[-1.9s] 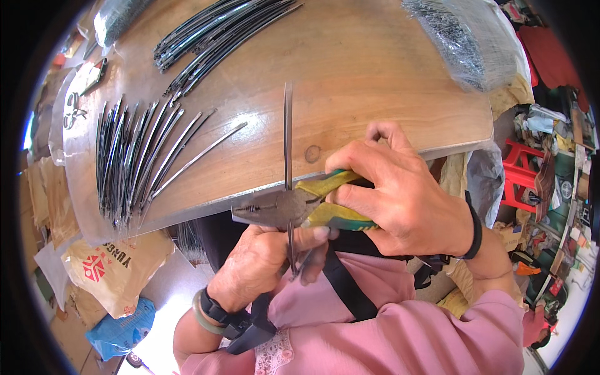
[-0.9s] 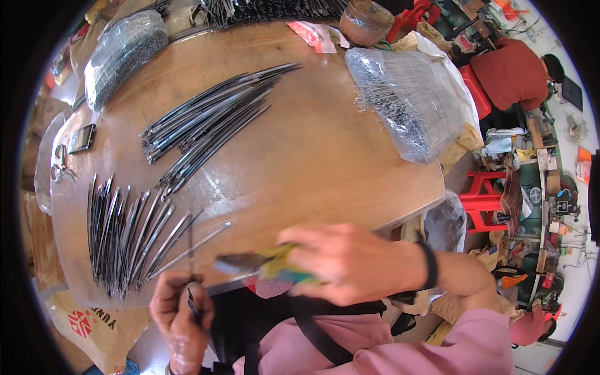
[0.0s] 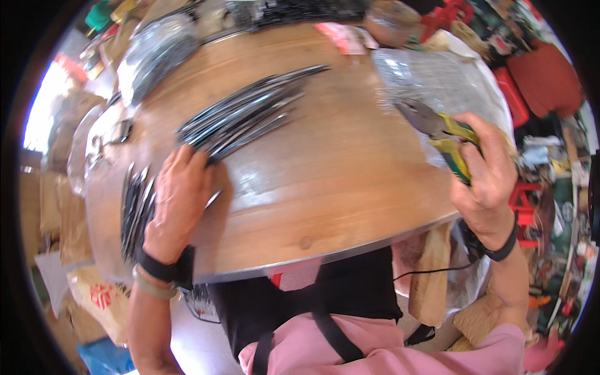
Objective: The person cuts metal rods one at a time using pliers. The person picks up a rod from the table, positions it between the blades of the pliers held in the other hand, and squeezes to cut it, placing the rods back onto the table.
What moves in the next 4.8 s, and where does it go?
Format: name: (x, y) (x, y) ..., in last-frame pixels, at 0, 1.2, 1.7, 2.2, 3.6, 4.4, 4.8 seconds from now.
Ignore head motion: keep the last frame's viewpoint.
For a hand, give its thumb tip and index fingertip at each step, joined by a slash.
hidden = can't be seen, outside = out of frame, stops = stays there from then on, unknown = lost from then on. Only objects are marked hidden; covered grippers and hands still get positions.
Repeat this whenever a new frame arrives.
yellow and green pliers: (442, 134) (411, 195) (441, 195) (301, 246) (296, 268) (554, 141) (468, 180)
hinged metal rib: hidden (210, 212) (233, 264) (265, 254) (260, 262) hidden hidden
thin metal wire: hidden (362, 264) (328, 277) (300, 282) hidden hidden hidden
left hand: (206, 169)/(203, 163) (198, 214)/(206, 206) (282, 307)/(280, 294) (295, 307)/(292, 307) (252, 268)/(247, 270) (202, 175)/(199, 168) (192, 151)/(190, 146)
right hand: (461, 149)/(465, 145) (414, 230)/(403, 222) (403, 252)/(403, 231) (344, 261)/(328, 245) (321, 296)/(321, 272) (491, 156)/(501, 144) (435, 207)/(438, 202)

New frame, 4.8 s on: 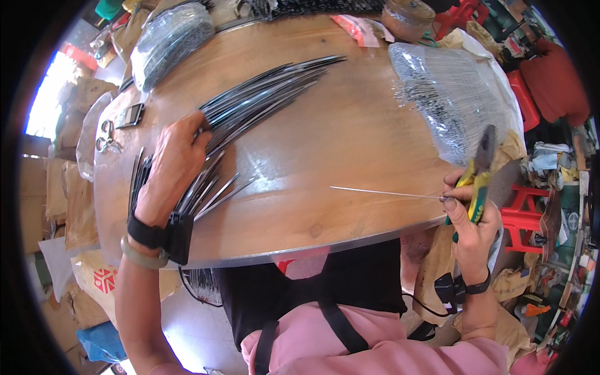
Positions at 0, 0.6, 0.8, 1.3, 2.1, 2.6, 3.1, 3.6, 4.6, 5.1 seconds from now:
yellow and green pliers: (480, 176) (457, 185) (480, 187) (317, 229) (386, 238) (316, 263) (402, 104) (395, 101) (527, 148) (450, 141)
hinged metal rib: hidden (281, 211) (279, 225) (307, 240) (302, 244) (291, 257) (219, 209) stops
hinged metal rib: hidden hidden hidden hidden hidden hidden hidden hidden (247, 198) (254, 227)
thin metal wire: (389, 193) (359, 271) (355, 263) (318, 268) hidden hidden hidden hidden hidden hidden
left hand: (203, 136)/(201, 131) (261, 276)/(271, 241) (292, 285)/(297, 266) (306, 294)/(308, 284) (298, 266)/(308, 268) (275, 261)/(278, 261) (181, 227)/(169, 209) (198, 158)/(201, 144) (232, 231)/(238, 229) (241, 263)/(250, 257)
right hand: (447, 201)/(449, 197) (438, 229)/(434, 214) (442, 234)/(444, 218) (360, 250)/(353, 234) (373, 270)/(377, 248) (341, 293)/(343, 271) (435, 132)/(428, 115) (433, 124)/(427, 109) (501, 155)/(511, 147) (440, 171)/(440, 168)

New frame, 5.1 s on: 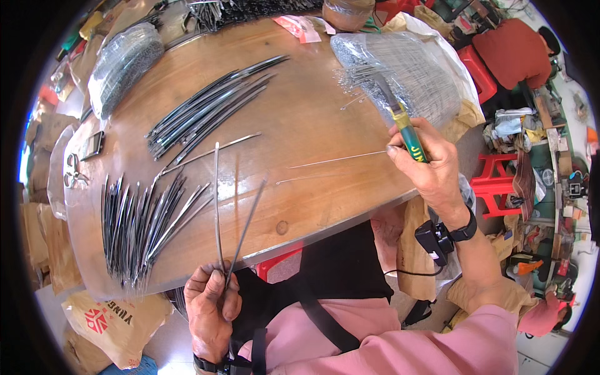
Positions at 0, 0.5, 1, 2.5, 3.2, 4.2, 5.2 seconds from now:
yellow and green pliers: (400, 117) (409, 180) (396, 160) (285, 247) (334, 239) (277, 238) (355, 143)
hinged metal rib: (222, 234) (197, 248) (219, 254) (246, 254) (246, 254) (214, 231) (146, 226)
thin metal wire: (339, 159) (333, 200) (324, 248) (291, 279) hidden hidden hidden
thin metal wire: hidden (324, 170) (324, 170) (324, 170) (324, 170) (324, 170) (284, 209)
left hand: (216, 272)/(224, 266) (238, 289)/(238, 249) (269, 279)/(269, 270) (273, 302)/(282, 279) (271, 265)/(283, 271) (230, 241)/(227, 240) (135, 234)/(130, 228)
right hand: (394, 148)/(395, 145) (420, 215)/(410, 212) (398, 208)/(389, 203) (334, 244)/(314, 238) (345, 258)/(341, 241) (299, 274)/(302, 246) (368, 173)/(369, 156)

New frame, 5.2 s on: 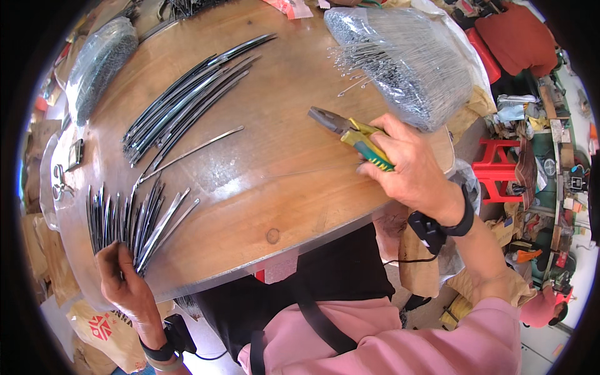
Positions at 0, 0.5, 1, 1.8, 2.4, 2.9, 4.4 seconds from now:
yellow and green pliers: (354, 134) (320, 211) (361, 139) (391, 169) (351, 213) (289, 255) (245, 255)
hinged metal rib: (186, 155) (186, 155) (186, 155) (228, 229) (221, 233) (223, 257) (197, 257)
thin metal wire: (273, 215) (251, 239) (298, 169) (302, 261) (322, 256) (284, 305) hidden
left hand: (122, 249)/(116, 243) (253, 236)/(276, 229) (138, 199)/(138, 183) (223, 266)/(237, 243) (288, 294)/(287, 286) (272, 297)/(280, 273) (191, 271)/(194, 274)
right hand: (370, 169)/(370, 149) (338, 236)/(340, 222) (369, 178)/(359, 177) (400, 222)/(389, 213) (368, 238)/(368, 222) (344, 260)/(328, 250) (291, 273)/(286, 245)

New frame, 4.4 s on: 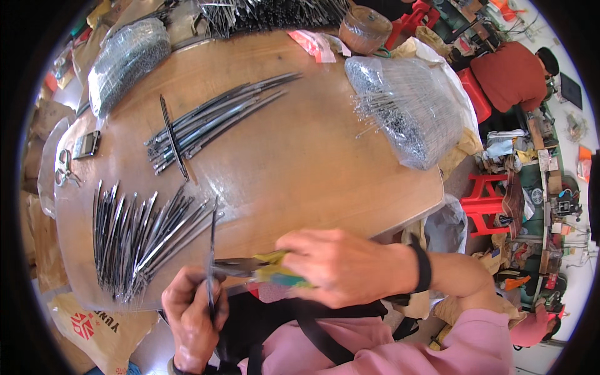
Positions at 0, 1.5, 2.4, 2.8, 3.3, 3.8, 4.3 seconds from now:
yellow and green pliers: (262, 268) (524, 207) (394, 205) (402, 194) (411, 189) (299, 250) (276, 283)
hinged metal rib: (212, 267) (200, 249) stops
hinged metal rib: (173, 139) (210, 238) (220, 279) (216, 273) (234, 267) (248, 258) (268, 313)
thin metal wire: hidden (466, 184) (390, 259) (327, 268) (331, 268) (297, 284) (273, 328)
left hand: (205, 280)/(209, 283) (228, 312)/(229, 288) (281, 305)/(276, 296) (280, 304)/(276, 294) (286, 307)/(283, 300) (290, 311)/(290, 295) (263, 307)/(273, 290)
right hand: (304, 286)/(301, 260) (484, 200)/(488, 193) (401, 243)/(393, 234) (377, 242)/(377, 228) (378, 242)/(381, 222) (335, 257)/(323, 249) (328, 275)/(309, 268)

